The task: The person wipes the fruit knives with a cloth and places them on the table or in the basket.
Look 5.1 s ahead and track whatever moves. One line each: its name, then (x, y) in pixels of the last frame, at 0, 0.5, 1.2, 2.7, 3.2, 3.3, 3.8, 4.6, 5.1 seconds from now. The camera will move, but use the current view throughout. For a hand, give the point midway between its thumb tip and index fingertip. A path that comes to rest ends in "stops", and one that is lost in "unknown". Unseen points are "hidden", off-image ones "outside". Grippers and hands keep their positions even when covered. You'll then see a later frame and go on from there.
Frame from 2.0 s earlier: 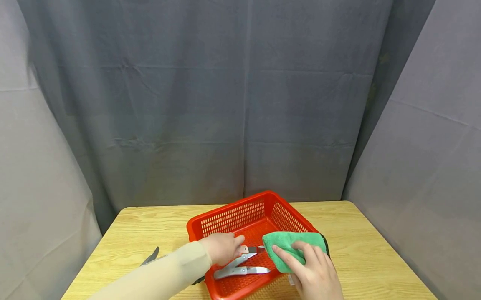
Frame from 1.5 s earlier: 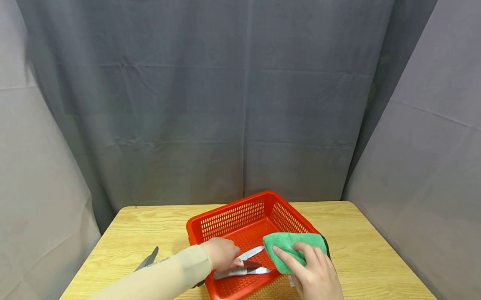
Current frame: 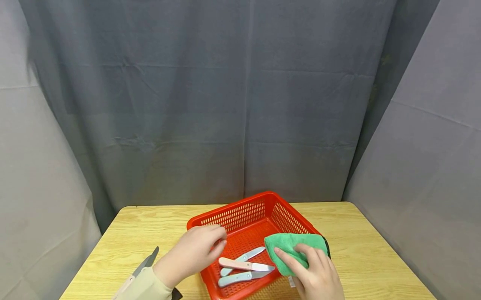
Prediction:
green cloth: (296, 251) (293, 252) (292, 252) (296, 249) (295, 248) (295, 248) (295, 247) (278, 246) (271, 248)
pale peach-handled fruit knife: (151, 259) (151, 259) (151, 259) (148, 269) (152, 239) (158, 239) (187, 236) (236, 245) (242, 253)
left hand: (231, 242) (218, 255) (171, 264) (154, 275) (156, 254) (160, 251) (189, 243) (235, 255) (241, 262)
right hand: (290, 256) (287, 260) (286, 261) (286, 260) (287, 256) (287, 255) (287, 255) (273, 257) (265, 260)

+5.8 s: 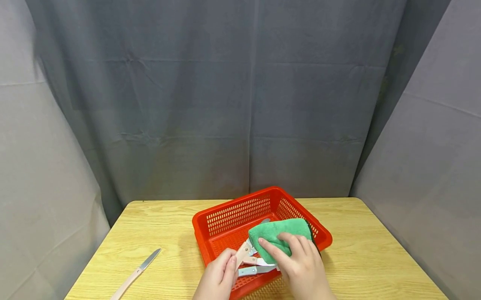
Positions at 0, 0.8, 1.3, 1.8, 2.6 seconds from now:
green cloth: (280, 238) (293, 226) (276, 239) (279, 237) (286, 232)
right hand: (271, 247) (286, 232) (269, 250) (271, 246) (279, 240)

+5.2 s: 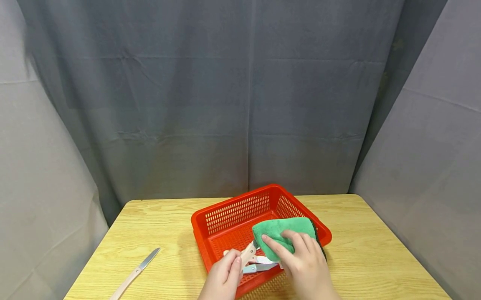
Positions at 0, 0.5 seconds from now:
green cloth: (284, 236) (299, 227)
right hand: (276, 243) (293, 233)

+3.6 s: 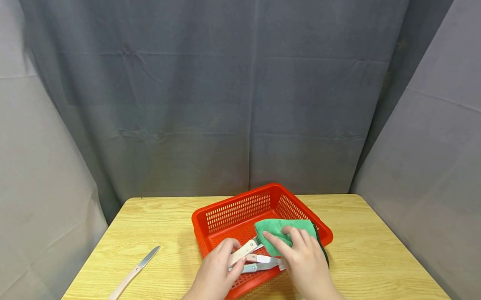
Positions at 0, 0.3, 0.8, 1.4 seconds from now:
green cloth: hidden (294, 229) (292, 233) (286, 239)

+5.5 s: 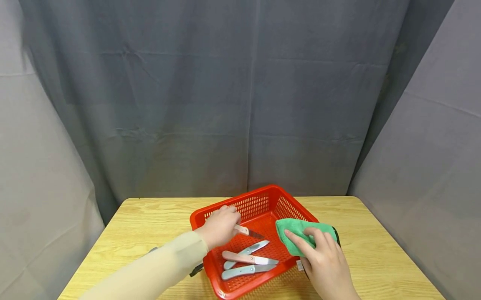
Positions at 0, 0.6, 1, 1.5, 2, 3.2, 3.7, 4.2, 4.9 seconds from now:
green cloth: (306, 235) (305, 236) (308, 236) (306, 236) (305, 236) (306, 236) (306, 236) (305, 234) (292, 228)
pale peach-handled fruit knife: (243, 230) (240, 242) stops
pale pink-handled fruit knife: (153, 249) (153, 249) (153, 249) (153, 249) (153, 249) (132, 274) (135, 266) (159, 231) (206, 232)
left hand: (245, 229) (242, 235) (242, 236) (244, 231) (216, 239) (140, 278) (141, 266) (163, 236) (207, 233)
right hand: (300, 241) (299, 241) (301, 242) (301, 242) (303, 237) (310, 237) (309, 237) (308, 235) (293, 231)

